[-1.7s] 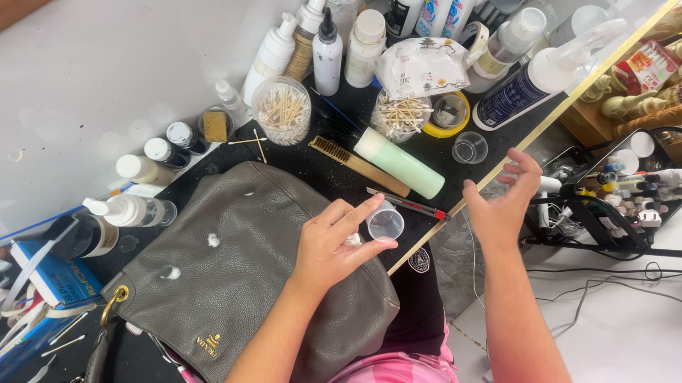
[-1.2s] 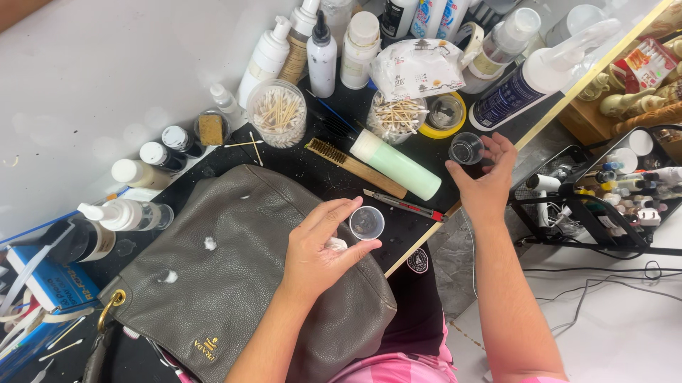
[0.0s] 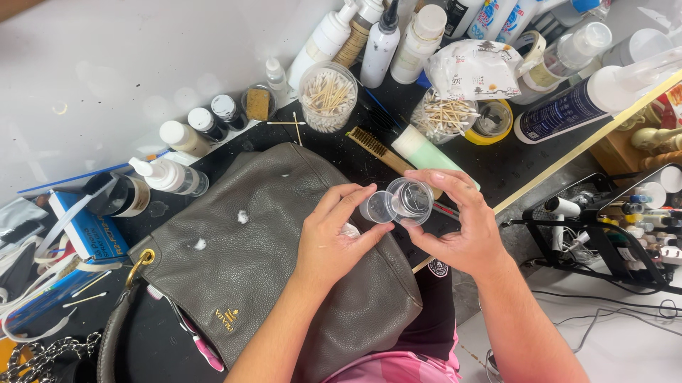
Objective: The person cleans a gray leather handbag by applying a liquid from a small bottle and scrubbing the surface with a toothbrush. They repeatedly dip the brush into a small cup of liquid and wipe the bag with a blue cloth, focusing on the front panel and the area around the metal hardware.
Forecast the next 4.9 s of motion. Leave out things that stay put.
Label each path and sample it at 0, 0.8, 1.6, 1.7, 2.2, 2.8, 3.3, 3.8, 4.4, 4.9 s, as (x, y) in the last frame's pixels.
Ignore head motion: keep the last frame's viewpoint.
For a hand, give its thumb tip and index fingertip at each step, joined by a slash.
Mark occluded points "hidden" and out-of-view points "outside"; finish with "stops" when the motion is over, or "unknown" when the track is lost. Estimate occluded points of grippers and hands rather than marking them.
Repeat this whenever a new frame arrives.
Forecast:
small clear measuring cup: (377, 207) (379, 207) (382, 206) (383, 206) (389, 129) (399, 102) (393, 103) stops
wider clear plastic cup: (409, 201) (403, 200) (396, 199) (401, 197) (455, 180) (450, 197) (339, 195) (179, 182) (117, 223) (117, 223)
clear bottle with white label: (183, 180) (183, 180) (183, 180) (183, 180) (183, 180) (183, 180) (183, 180) (129, 212) (72, 285) (165, 220)
white foam pump cap: (156, 172) (156, 172) (156, 172) (156, 172) (156, 172) (156, 172) (156, 172) (104, 205) (28, 289) (123, 218)
crumpled white tissue: (350, 231) (350, 231) (354, 230) (354, 229) hidden hidden (225, 236) (146, 274) (35, 328) (104, 256)
left hand: (390, 229)/(373, 187) (390, 228)/(373, 186) (392, 227)/(377, 185) (394, 227)/(378, 183) (397, 144)/(384, 114) (409, 117)/(384, 85) (253, 201)/(238, 203) (145, 204)/(90, 196) (92, 289)/(27, 273) (146, 236)/(119, 207)
right hand: (404, 220)/(435, 174) (405, 214)/(404, 173) (404, 211)/(399, 197) (404, 209)/(419, 180) (433, 197)/(497, 163) (428, 215)/(484, 180) (343, 214)/(358, 153) (201, 199)/(199, 163) (173, 221)/(143, 176) (178, 238)/(155, 199)

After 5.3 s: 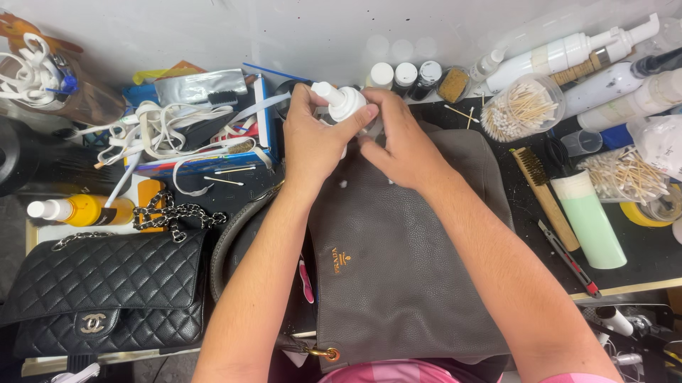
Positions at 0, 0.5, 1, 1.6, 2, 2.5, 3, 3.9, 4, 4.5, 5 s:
clear bottle with white label: (362, 117) (367, 115) (362, 116) (359, 118) (353, 115) (356, 111) (386, 175) (469, 226) (475, 225) (488, 231) (491, 264)
white foam pump cap: (342, 102) (307, 93) (276, 102) (284, 104) (287, 106) (282, 106) (365, 136) (467, 180) (471, 181) (492, 183) (509, 216)
crumpled white tissue: (319, 146) (320, 140) (297, 146) (298, 148) (299, 149) (300, 151) (334, 190) (380, 221) (383, 221) (387, 221) (393, 238)
left hand: (372, 110)/(331, 104) (330, 93)/(302, 81) (301, 102)/(263, 85) (317, 113)/(273, 86) (322, 117)/(276, 86) (306, 112)/(271, 91) (379, 166)/(371, 114) (464, 219)/(478, 152) (470, 224)/(481, 157) (479, 220)/(493, 152) (482, 257)/(508, 189)
right hand: (359, 140)/(365, 92) (357, 141)/(370, 91) (360, 140)/(356, 95) (366, 136)/(356, 102) (366, 115)/(346, 104) (349, 135)/(362, 94) (405, 160)/(388, 127) (506, 203)/(458, 167) (507, 192)/(453, 168) (516, 238)/(475, 180) (530, 262)/(451, 211)

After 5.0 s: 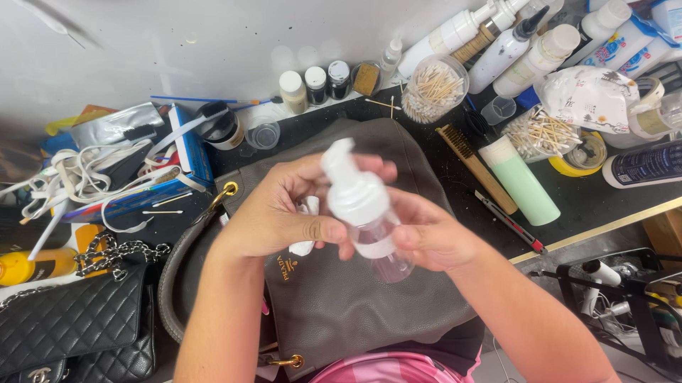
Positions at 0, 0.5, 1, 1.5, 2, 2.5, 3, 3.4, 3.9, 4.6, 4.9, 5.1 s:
clear bottle with white label: (377, 240) (595, 201) (567, 191) stops
white foam pump cap: (355, 191) (640, 200) (589, 184) stops
crumpled white tissue: (305, 236) (392, 104) (385, 119) stops
pink and white toothbrush: hidden hidden hidden (243, 292) (299, 169) (294, 135) (375, 176) (381, 171) (446, 194) (388, 146) (383, 138) (382, 140)
gray leather handbag: (354, 239) (354, 239) (354, 239) (354, 239) (354, 239) (354, 239) (354, 239) (354, 239) (354, 239) (340, 252) stops
left hand: (341, 235)/(366, 168) (428, 101)/(400, 86) (324, 132)/(304, 114) (233, 288)/(220, 295) (233, 238)/(219, 233) (250, 241)/(234, 233) (241, 244)/(226, 224) (250, 242)/(238, 218) (299, 297)/(237, 271) (286, 252)/(260, 213) (283, 254)/(245, 207) (282, 258)/(242, 210)
right hand: (399, 231)/(342, 200) (589, 205)/(627, 199) (571, 245)/(606, 241) (311, 286)/(311, 272) (282, 190)/(283, 172) (287, 148)/(285, 138) (354, 193)/(357, 186) (366, 186)/(376, 181) (434, 201)/(433, 188) (374, 163)/(378, 145) (367, 153)/(370, 140) (368, 153)/(368, 141)

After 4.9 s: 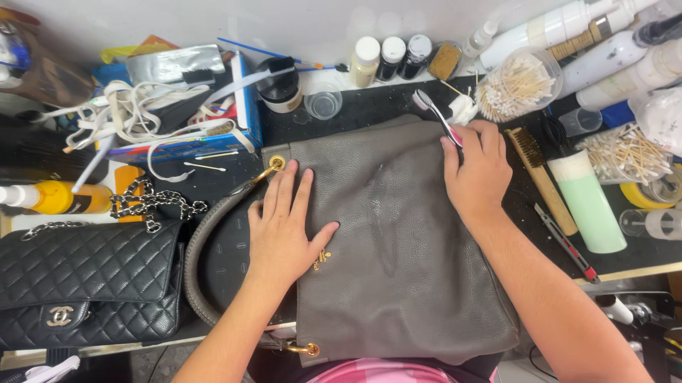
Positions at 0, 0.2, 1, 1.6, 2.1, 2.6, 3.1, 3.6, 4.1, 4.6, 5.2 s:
pink and white toothbrush: (449, 128) (445, 130) (354, 113) (380, 184) (394, 191) (469, 160) (407, 155) (438, 147) (393, 159) (355, 176) (340, 110)
left hand: (334, 229)/(306, 173) (333, 233)/(303, 176) (318, 207)/(286, 158) (318, 203)/(291, 153) (320, 202)/(293, 154) (320, 202)/(291, 154) (358, 232)/(346, 187) (342, 197)/(321, 142) (313, 189)/(290, 147) (314, 190)/(276, 143) (314, 195)/(277, 145)
right hand: (444, 141)/(450, 128) (444, 142)/(448, 129) (361, 122)/(358, 113) (387, 201)/(386, 185) (399, 203)/(400, 200) (478, 168)/(477, 165) (420, 163)/(414, 160) (448, 158)/(443, 151) (401, 169)/(400, 167) (362, 189)/(358, 177) (355, 127)/(352, 116)

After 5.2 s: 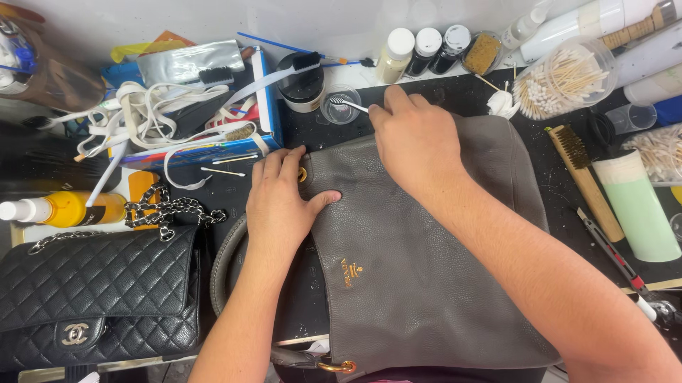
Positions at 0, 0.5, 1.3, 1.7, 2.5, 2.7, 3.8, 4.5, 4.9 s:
pink and white toothbrush: (368, 111) (396, 170) (418, 178) (436, 188) (520, 146) (487, 172) (516, 193) (534, 121) (506, 113)
left hand: (339, 201)/(300, 148) (332, 203)/(299, 148) (333, 200)/(295, 154) (333, 197)/(295, 154) (331, 197)/(294, 152) (331, 198)/(294, 151) (338, 169)/(318, 145) (386, 117)/(383, 106) (390, 137)/(375, 144)
right hand: (383, 129)/(381, 117) (412, 186)/(401, 174) (429, 195)/(422, 184) (459, 204)/(442, 193) (521, 169)/(518, 156) (503, 187)/(498, 174) (526, 209)/(524, 196) (522, 130)/(529, 113) (493, 127)/(496, 126)

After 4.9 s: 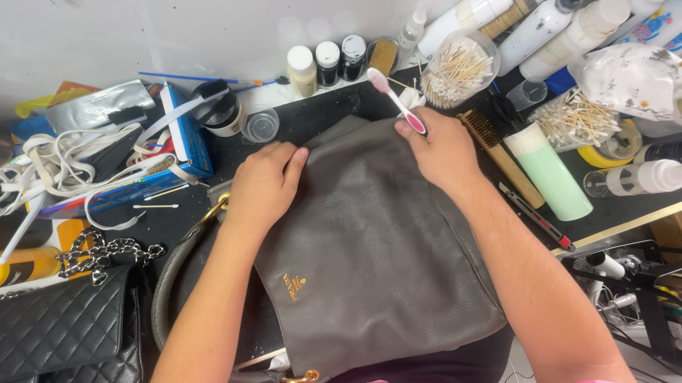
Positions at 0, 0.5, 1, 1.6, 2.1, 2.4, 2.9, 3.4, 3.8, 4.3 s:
pink and white toothbrush: (406, 112) (379, 115) (370, 126) (305, 125) (281, 122) (282, 128) (293, 158) (285, 230) (279, 221) (289, 250)
gray leather handbag: (364, 243) (356, 240) (355, 247) (354, 251) (353, 252) (353, 252) (351, 247) (358, 246) (359, 243) (357, 240)
left hand: (304, 151)/(296, 160) (266, 164)/(257, 183) (248, 177)/(243, 194) (232, 203)/(225, 198) (261, 272)/(231, 270) (258, 273)/(244, 271) (235, 254)/(249, 233) (223, 246)/(251, 229) (221, 247)/(252, 227) (215, 249)/(251, 225)
right hand: (397, 126)/(403, 125) (381, 120)/(391, 116) (376, 127)/(373, 120) (326, 136)/(323, 121) (308, 137)/(291, 125) (304, 142)/(291, 133) (320, 168)/(308, 154) (304, 246)/(289, 233) (297, 232)/(284, 221) (304, 258)/(291, 246)

